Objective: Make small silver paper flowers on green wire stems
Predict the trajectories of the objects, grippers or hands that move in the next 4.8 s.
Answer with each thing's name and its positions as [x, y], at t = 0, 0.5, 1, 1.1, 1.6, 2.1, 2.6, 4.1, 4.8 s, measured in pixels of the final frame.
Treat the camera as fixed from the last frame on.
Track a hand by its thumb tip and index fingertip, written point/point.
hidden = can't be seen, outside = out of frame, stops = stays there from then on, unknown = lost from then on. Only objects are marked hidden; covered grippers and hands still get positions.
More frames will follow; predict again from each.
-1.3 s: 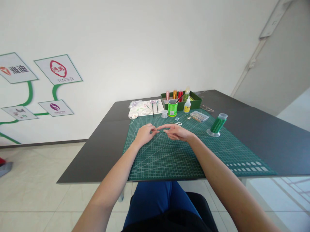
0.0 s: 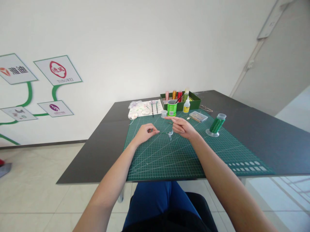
silver paper flower on green wire stem: [170, 133] [168, 127] [166, 120] [165, 119] [160, 115] [158, 114] [154, 110] [163, 117] [164, 116]
left hand: [160, 131]/[157, 134] [158, 127]/[156, 130] [156, 124]/[155, 126] [155, 124]/[155, 125] [151, 122]/[151, 123] [150, 122]/[151, 121] [149, 120]/[148, 119] [157, 125]/[156, 125] [156, 125]/[155, 124]
right hand: [171, 121]/[164, 119] [170, 121]/[164, 120] [166, 126]/[162, 126] [166, 127]/[162, 127] [165, 130]/[161, 130] [164, 131]/[160, 132] [169, 123]/[167, 121] [155, 131]/[153, 130] [158, 129]/[155, 130]

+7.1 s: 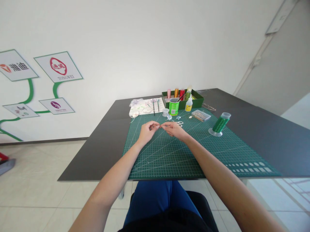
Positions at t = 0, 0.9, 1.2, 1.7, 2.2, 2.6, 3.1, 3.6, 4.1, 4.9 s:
silver paper flower on green wire stem: [168, 118] [163, 114] [162, 113] [162, 115] [164, 117] [165, 119] [167, 120] [170, 127] [174, 134] [174, 126]
left hand: [160, 126]/[160, 127] [156, 122]/[156, 122] [156, 122]/[155, 122] [155, 124]/[155, 124] [155, 126]/[156, 125] [155, 126]/[156, 125] [155, 127]/[157, 127] [158, 130]/[160, 130] [161, 133]/[163, 134] [162, 128]/[162, 129]
right hand: [161, 128]/[160, 129] [162, 125]/[159, 128] [162, 127]/[158, 128] [160, 130]/[156, 131] [161, 130]/[156, 131] [163, 127]/[158, 129] [166, 124]/[161, 125] [171, 119]/[166, 118] [176, 116]/[171, 114] [173, 120]/[169, 118]

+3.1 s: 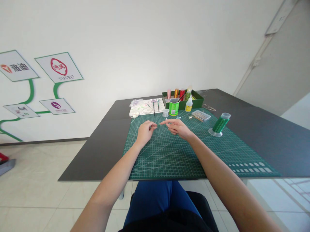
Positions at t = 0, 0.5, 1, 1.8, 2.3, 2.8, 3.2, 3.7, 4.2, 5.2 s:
silver paper flower on green wire stem: [167, 120] [170, 127] [174, 135] [175, 127] [166, 116] [165, 115] [165, 118] [168, 124] [172, 133] [174, 130]
left hand: [156, 127]/[157, 127] [159, 130]/[160, 131] [161, 133]/[163, 134] [162, 128]/[162, 129] [156, 122]/[156, 123] [154, 122]/[155, 123] [153, 123]/[155, 125] [156, 128]/[158, 130] [159, 132]/[160, 133] [162, 129]/[162, 131]
right hand: [166, 125]/[161, 126] [171, 119]/[166, 119] [176, 116]/[171, 114] [173, 120]/[169, 119] [169, 129]/[164, 129] [167, 137]/[163, 140] [169, 136]/[165, 139] [171, 130]/[163, 130] [173, 127]/[163, 122] [173, 132]/[163, 127]

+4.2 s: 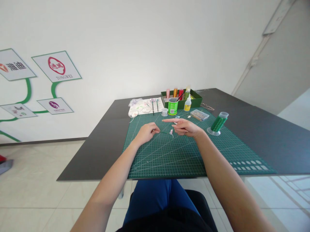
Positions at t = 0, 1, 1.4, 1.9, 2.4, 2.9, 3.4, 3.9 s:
silver paper flower on green wire stem: [170, 132] [173, 129] [169, 120] [167, 118] [164, 115] [165, 116] [167, 118] [164, 115]
left hand: [158, 131]/[159, 133] [161, 128]/[160, 130] [158, 125]/[158, 125] [157, 125]/[158, 125] stops
right hand: [172, 126]/[162, 121] [172, 131]/[162, 126] [168, 133]/[160, 130] [167, 133]/[160, 132] [176, 120]/[175, 117] [161, 127]/[158, 122] [158, 130]/[154, 129] [161, 126]/[156, 127]

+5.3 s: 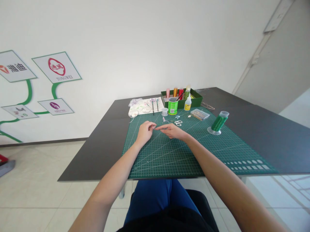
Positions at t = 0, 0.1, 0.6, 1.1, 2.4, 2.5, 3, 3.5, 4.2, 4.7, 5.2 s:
silver paper flower on green wire stem: [164, 120] [164, 120] [165, 121] [167, 127] [175, 135] [176, 135] [177, 132] [177, 129] [176, 126] [174, 122] [174, 122]
left hand: [154, 127]/[157, 126] [154, 127]/[157, 127] [154, 128]/[157, 128] [156, 130]/[160, 130] [163, 136]/[165, 137] [163, 136]/[165, 137] [165, 135]/[166, 135] [164, 132]/[165, 133] [163, 131]/[164, 131] [162, 128]/[162, 128] [162, 128]/[162, 128]
right hand: [160, 131]/[155, 130] [159, 131]/[154, 130] [162, 129]/[156, 129] [165, 126]/[160, 126] [172, 118]/[168, 119] [172, 118]/[168, 118] [171, 119]/[168, 119] [170, 122]/[166, 122] [168, 124]/[165, 126] [167, 127]/[164, 126] [167, 127]/[164, 127]

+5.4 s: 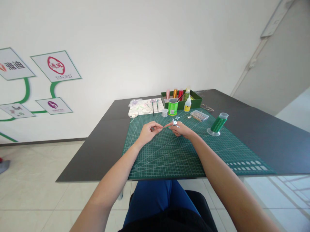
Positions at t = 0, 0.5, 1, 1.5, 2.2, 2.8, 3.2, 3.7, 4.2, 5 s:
silver paper flower on green wire stem: [174, 123] [174, 123] [174, 122] [165, 115] [162, 114] [163, 119] [166, 124] [169, 127] [171, 131] [171, 133]
left hand: [162, 129]/[163, 129] [162, 129]/[162, 128] [161, 129]/[163, 129] [156, 124]/[157, 123] [153, 123]/[154, 122] [153, 126]/[156, 126] [155, 128]/[158, 129] [157, 130]/[159, 130] [158, 132]/[161, 133] [158, 132]/[161, 134]
right hand: [167, 128]/[164, 128] [167, 129]/[164, 129] [166, 130]/[163, 131] [165, 132]/[161, 133] [164, 135]/[160, 138] [165, 135]/[159, 138] [166, 132]/[158, 133] [168, 128]/[159, 127] [169, 127]/[160, 125] [171, 127]/[162, 124]

